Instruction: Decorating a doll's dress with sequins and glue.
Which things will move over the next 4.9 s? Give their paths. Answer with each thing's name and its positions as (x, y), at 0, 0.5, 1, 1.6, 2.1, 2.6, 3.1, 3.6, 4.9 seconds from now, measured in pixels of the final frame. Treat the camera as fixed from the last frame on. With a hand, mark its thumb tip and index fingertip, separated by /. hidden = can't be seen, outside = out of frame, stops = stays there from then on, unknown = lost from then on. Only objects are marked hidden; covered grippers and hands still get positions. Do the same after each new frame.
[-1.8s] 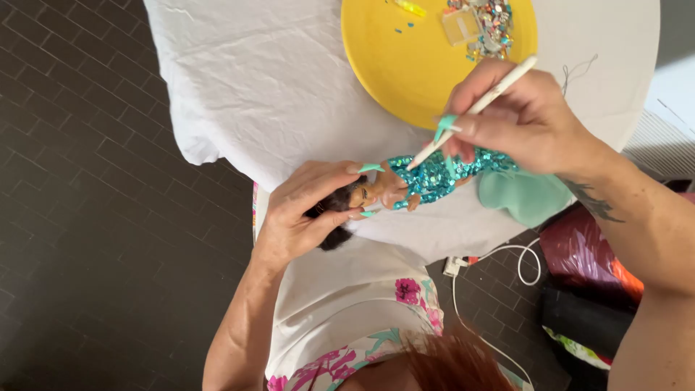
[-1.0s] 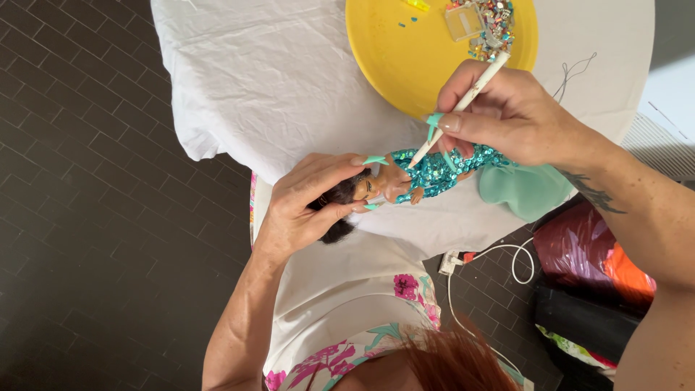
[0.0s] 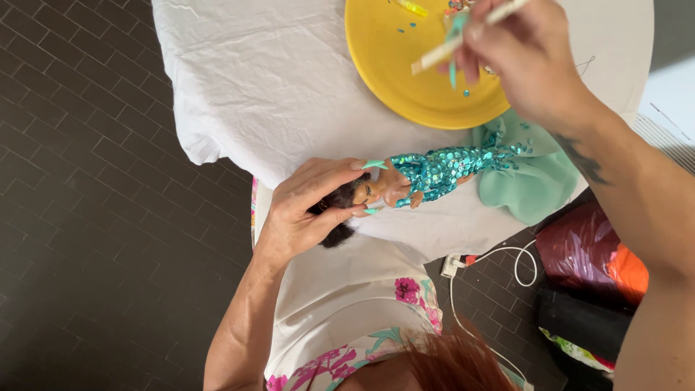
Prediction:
white picker pencil: (474, 32) (440, 27) (444, 28) (478, 121) (473, 131) (471, 132) (472, 26) (450, 34) (477, 124)
right hand: (468, 28)/(476, 28) (426, 31)/(433, 23) (434, 32)/(440, 25) (470, 132)/(468, 120) (464, 144)/(462, 132) (463, 145)/(459, 134) (463, 28)/(467, 21) (433, 43)/(439, 33) (468, 137)/(468, 125)

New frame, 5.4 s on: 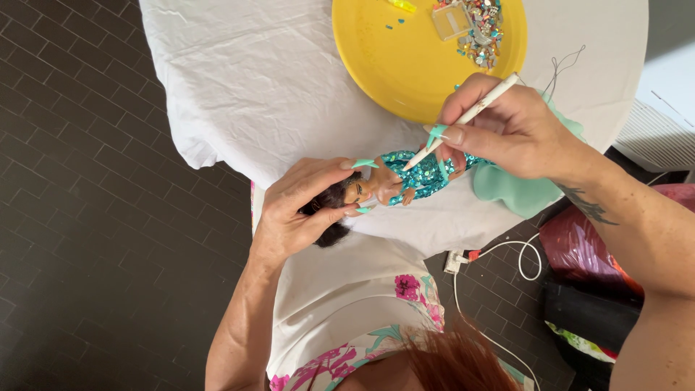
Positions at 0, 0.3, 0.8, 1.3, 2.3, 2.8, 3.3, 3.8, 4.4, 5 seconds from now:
doll in teal sequin dress: (429, 173) (429, 174) (442, 172) (448, 164) (431, 157) (428, 153) (447, 162) (448, 156) (442, 156) (441, 154)
white picker pencil: (460, 122) (464, 120) (515, 51) (576, 47) (568, 75) (573, 79) (552, 57) outside (434, 20) (425, 28)
left hand: (357, 207)/(350, 169) (357, 208)/(350, 170) (358, 221)/(365, 180) (366, 186)/(366, 137) (352, 174)/(338, 118) (357, 155)/(345, 142) (365, 186)/(363, 140) (364, 189)/(364, 148) stops
right hand: (452, 137)/(450, 126) (454, 135)/(454, 124) (502, 57)/(507, 50) (568, 48)/(565, 47) (557, 77)/(560, 65) (561, 81)/(566, 68) (541, 61)/(545, 50) outside/(468, 3) (419, 28)/(424, 22) (409, 35)/(416, 29)

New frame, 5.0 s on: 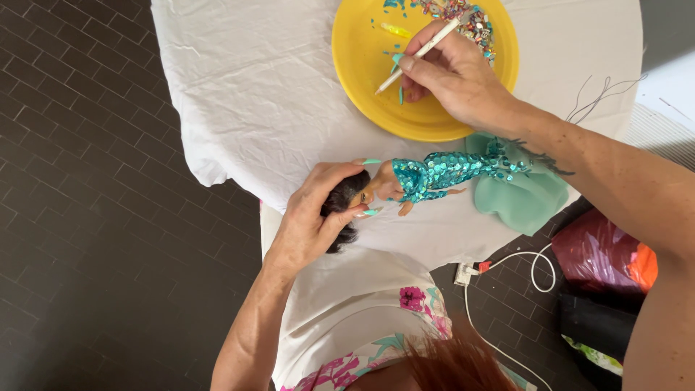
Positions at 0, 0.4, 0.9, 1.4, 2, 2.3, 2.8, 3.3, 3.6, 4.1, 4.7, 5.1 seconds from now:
white picker pencil: (418, 55) (457, 77) (465, 130) (457, 134) (458, 134) (464, 48) (411, 38) (407, 43) (428, 45) (469, 105) (472, 137) (470, 139)
right hand: (403, 62)/(410, 57) (442, 87)/(448, 80) (453, 145)/(453, 134) (446, 149)/(444, 138) (447, 151)/(444, 138) (457, 47)/(467, 48) (397, 40)/(406, 37) (392, 48)/(398, 44) (414, 46)/(425, 41) (457, 115)/(460, 106) (462, 147)/(464, 139) (460, 148)/(460, 138)

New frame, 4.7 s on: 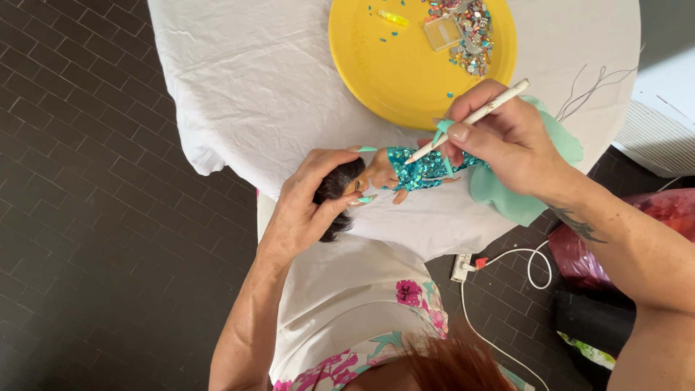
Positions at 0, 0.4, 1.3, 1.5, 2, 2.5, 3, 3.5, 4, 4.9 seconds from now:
white picker pencil: (467, 122) (466, 123) (484, 111) (527, 50) (407, 35) (373, 36) (334, 2) (430, 25) (413, 35) (470, 97)
left hand: (358, 195)/(356, 157) (357, 194)/(355, 157) (354, 193)/(352, 155) (353, 193)/(352, 157) (352, 199)/(354, 163) (347, 198)/(348, 157) (347, 197)/(341, 151) (347, 197)/(347, 159) stops
right hand: (457, 132)/(459, 124) (454, 133)/(455, 123) (470, 121)/(473, 108) (506, 62)/(517, 42) (419, 23)/(411, 23) (388, 4)/(381, 20) outside (419, 24)/(426, 24) (398, 43)/(404, 39) (457, 108)/(457, 100)

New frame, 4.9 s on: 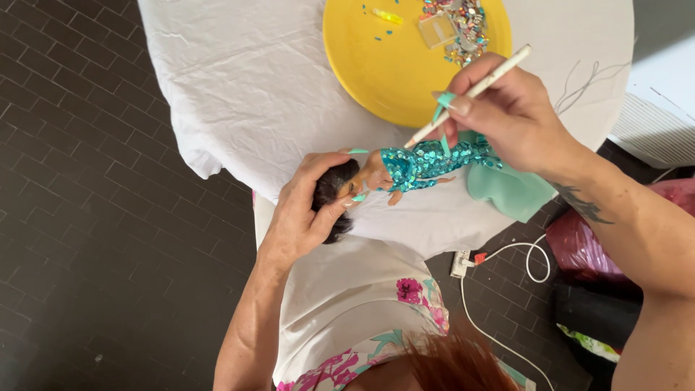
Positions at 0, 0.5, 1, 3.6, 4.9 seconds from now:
white picker pencil: (468, 97) (478, 120) (474, 123) (285, 67) (285, 67)
right hand: (455, 107)/(455, 99) (463, 135)/(463, 125) (459, 139)/(459, 126) outside unknown

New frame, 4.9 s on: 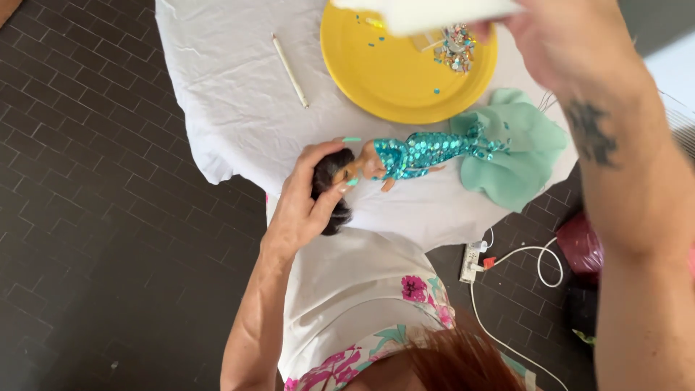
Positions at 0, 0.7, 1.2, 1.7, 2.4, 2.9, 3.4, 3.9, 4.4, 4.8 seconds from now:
doll in teal sequin dress: (415, 153) (418, 156) (427, 162) (422, 161) (438, 154) (435, 134) (437, 132) (443, 141) (433, 138) (412, 156)
white glue bottle: hidden outside (647, 119) (636, 120) outside outside outside (586, 215) (484, 163) (463, 136)
left hand: (343, 183)/(339, 145) (358, 180)/(354, 140) (380, 168)/(346, 192) (374, 147)/(361, 186) (370, 196)/(358, 194) (375, 194)/(368, 182) (373, 198)/(362, 184) (382, 203)/(364, 194) (381, 200)/(366, 191) (377, 195)/(364, 181)

